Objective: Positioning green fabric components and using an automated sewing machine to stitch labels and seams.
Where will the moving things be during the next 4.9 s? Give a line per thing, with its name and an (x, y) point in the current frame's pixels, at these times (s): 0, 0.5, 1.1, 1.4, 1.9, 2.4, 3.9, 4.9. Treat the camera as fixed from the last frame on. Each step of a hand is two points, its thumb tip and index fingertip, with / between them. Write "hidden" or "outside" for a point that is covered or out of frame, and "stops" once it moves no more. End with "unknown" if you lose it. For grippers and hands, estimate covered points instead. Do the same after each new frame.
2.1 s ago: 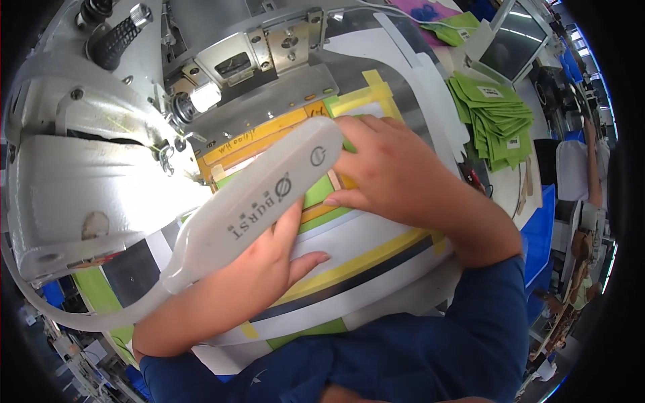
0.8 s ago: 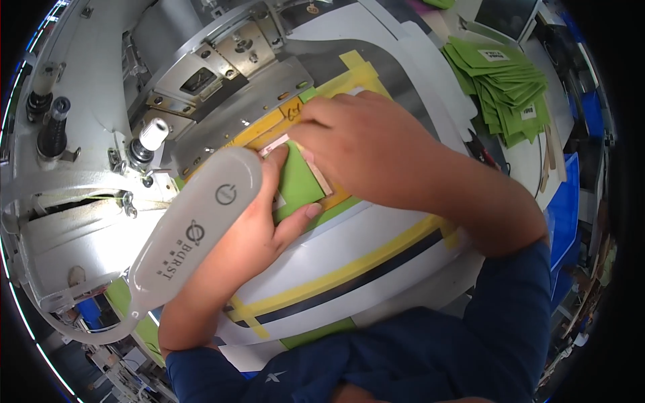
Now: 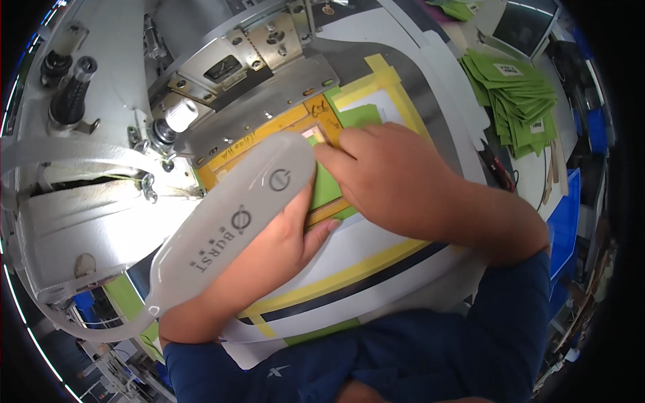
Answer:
green fabric piece with white label: (321, 187) (273, 179) (283, 198) (285, 193) (275, 196) (242, 218) (210, 239) (209, 239)
left hand: (326, 224)/(307, 163) (314, 250)/(279, 199) (308, 248)/(272, 198) (305, 247)/(278, 204) (301, 257)/(263, 199) (276, 271)/(244, 212) (243, 235)/(229, 204) (244, 236)/(227, 201)
right hand: (350, 178)/(346, 170) (354, 182)/(342, 170) (359, 175)/(359, 172) (355, 178)/(358, 179) (344, 186)/(338, 178) (326, 199)/(322, 192) (284, 284)/(285, 260) (297, 264)/(278, 245)

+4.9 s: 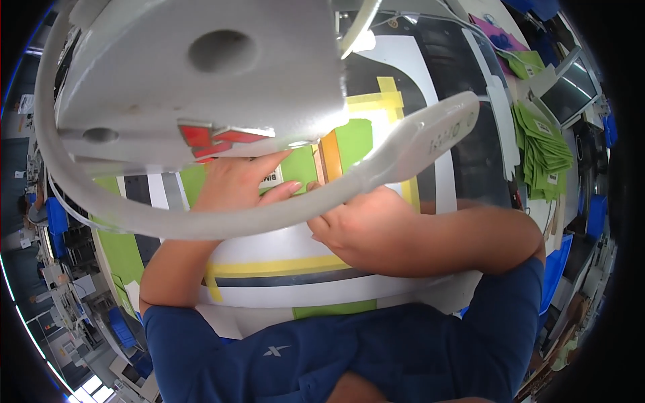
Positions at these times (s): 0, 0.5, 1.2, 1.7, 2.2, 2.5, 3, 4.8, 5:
green fabric piece with white label: (276, 173) hidden hidden (292, 116) (291, 119) (290, 121) (290, 121) (128, 294) (137, 336)
left hand: (293, 190)/(287, 150) (284, 178)/(274, 143) (245, 138)/(239, 117) (248, 148)/(239, 123) (158, 159)/(153, 147) (176, 137)/(167, 129) (202, 128)/(201, 106) (126, 282)/(129, 282) (133, 338)/(137, 339)
right hand: (338, 231)/(326, 207) (327, 225)/(317, 203) (317, 198)/(308, 167) (336, 214)/(324, 185) (323, 219)/(313, 187) (343, 238)/(325, 202) (369, 256)/(351, 231) (373, 228)/(382, 206) (373, 225)/(385, 206)

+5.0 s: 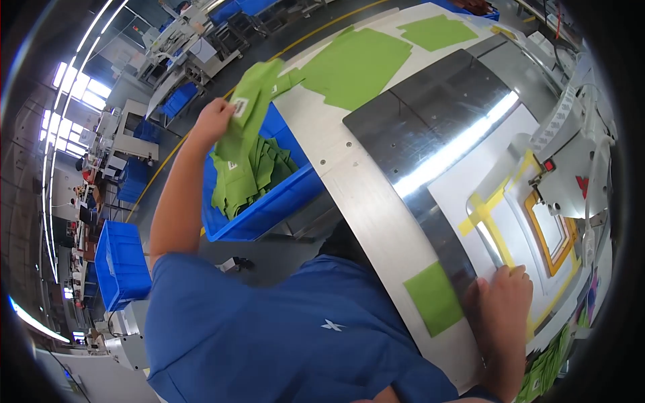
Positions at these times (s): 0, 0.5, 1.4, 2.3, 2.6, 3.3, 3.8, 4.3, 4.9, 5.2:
green fabric piece with white label: (245, 113) (260, 171) hidden hidden hidden hidden hidden hidden hidden hidden
white backing sheet: hidden hidden (561, 315) (547, 233) (553, 228) (551, 228) (551, 232) (548, 231) stops
large plain green fabric panel: (355, 66) (355, 66) (355, 66) (355, 66) (355, 66) (355, 66) (355, 66) (355, 66) (364, 56) (359, 52)
left hand: (231, 109)/(227, 114) (281, 117)/(278, 106) (491, 271)/(503, 266) (471, 294)/(510, 271) (472, 283)/(512, 260) (482, 286)/(524, 257) (483, 285)/(523, 254) (464, 175)/(474, 151) (374, 68)/(375, 64) (349, 40)/(355, 31)
right hand: (487, 281)/(501, 281) (496, 292)/(511, 289) (553, 322)/(553, 327) (539, 268)/(544, 260) (549, 267)/(549, 265) (546, 268)/(548, 266) (537, 265)/(543, 258) (520, 245)/(525, 234) (523, 284)/(542, 264) (520, 289)/(540, 270)

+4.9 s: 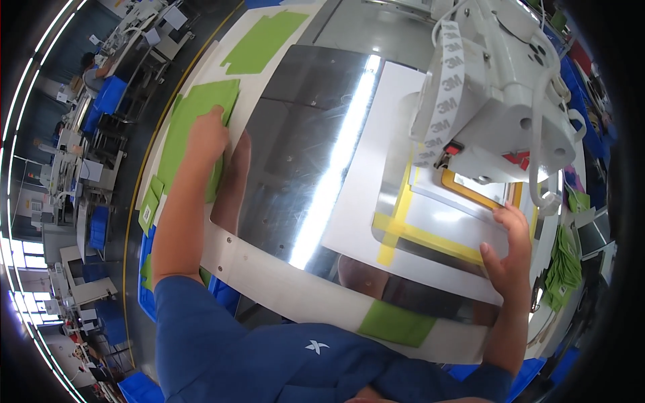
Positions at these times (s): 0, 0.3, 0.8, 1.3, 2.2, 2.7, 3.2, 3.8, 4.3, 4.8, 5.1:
large plain green fabric panel: (200, 126) (192, 127) (310, 154) (336, 184) (447, 179) (488, 169) (483, 173) (487, 172) (481, 176) (483, 179) (474, 198)
left hand: (220, 124)/(219, 118) (180, 116)/(181, 101) (296, 189)/(305, 174) (310, 251)/(310, 223) (384, 231)/(389, 177) (391, 246)/(415, 198) (397, 262)/(420, 210) (394, 264)/(414, 210) (402, 258)/(420, 197) (402, 247)/(410, 186) (405, 216)/(399, 183)
right hand: (487, 247)/(498, 217) (486, 255)/(500, 225) (448, 263)/(458, 230) (399, 249)/(396, 225) (482, 244)/(491, 232) (501, 255)/(506, 248) (485, 266)/(498, 263) (487, 264)/(502, 260) (488, 264)/(502, 259) (489, 262)/(502, 259) (497, 259)/(511, 254)

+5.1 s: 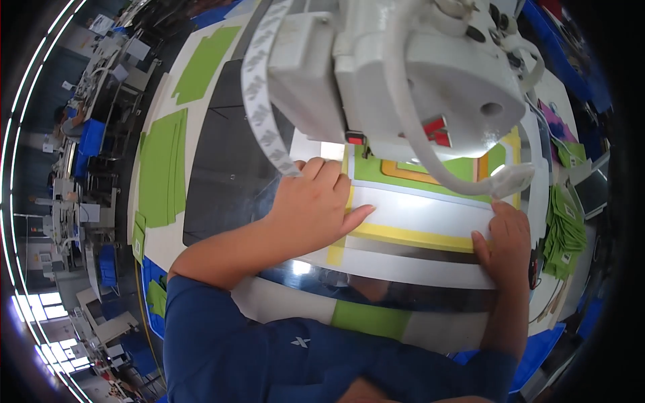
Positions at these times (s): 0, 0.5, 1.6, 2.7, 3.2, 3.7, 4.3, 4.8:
green fabric piece with white label: (566, 210) (566, 210) (444, 164) (401, 151) (390, 154) hidden hidden (426, 168)
left hand: (355, 210)/(342, 178) (371, 238)/(381, 208) (384, 211)/(379, 165) (377, 210)/(383, 159) (377, 211)/(384, 160) (371, 207)/(384, 159) (374, 207)/(385, 160) (424, 256)/(433, 196)
right hand: (477, 237)/(493, 230) (531, 206)/(535, 208) (465, 154)/(462, 141) (408, 134)/(400, 128) (400, 134)/(395, 127) (410, 138)/(396, 130) (411, 139)/(398, 133) (423, 152)/(416, 133)

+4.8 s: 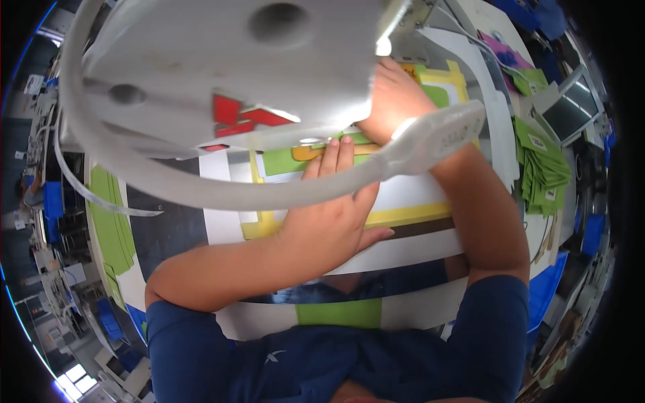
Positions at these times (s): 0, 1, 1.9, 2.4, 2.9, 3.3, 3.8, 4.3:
green fabric piece with white label: (353, 136) hidden hidden (344, 152) (348, 165) (358, 161) (392, 168) (378, 165)
left hand: (380, 234)/(370, 165) (382, 228)/(376, 165) (382, 242)/(378, 166) (384, 275)/(382, 201) (376, 278)/(383, 213) (359, 263)/(357, 195) (377, 210)/(389, 146) (376, 197)/(385, 135)
right hand: (345, 119)/(332, 100) (361, 116)/(346, 92) (350, 104)/(338, 91) (356, 138)/(350, 131) (361, 151)/(351, 139) (421, 162)/(422, 139) (413, 162)/(412, 133) (417, 148)/(424, 140)

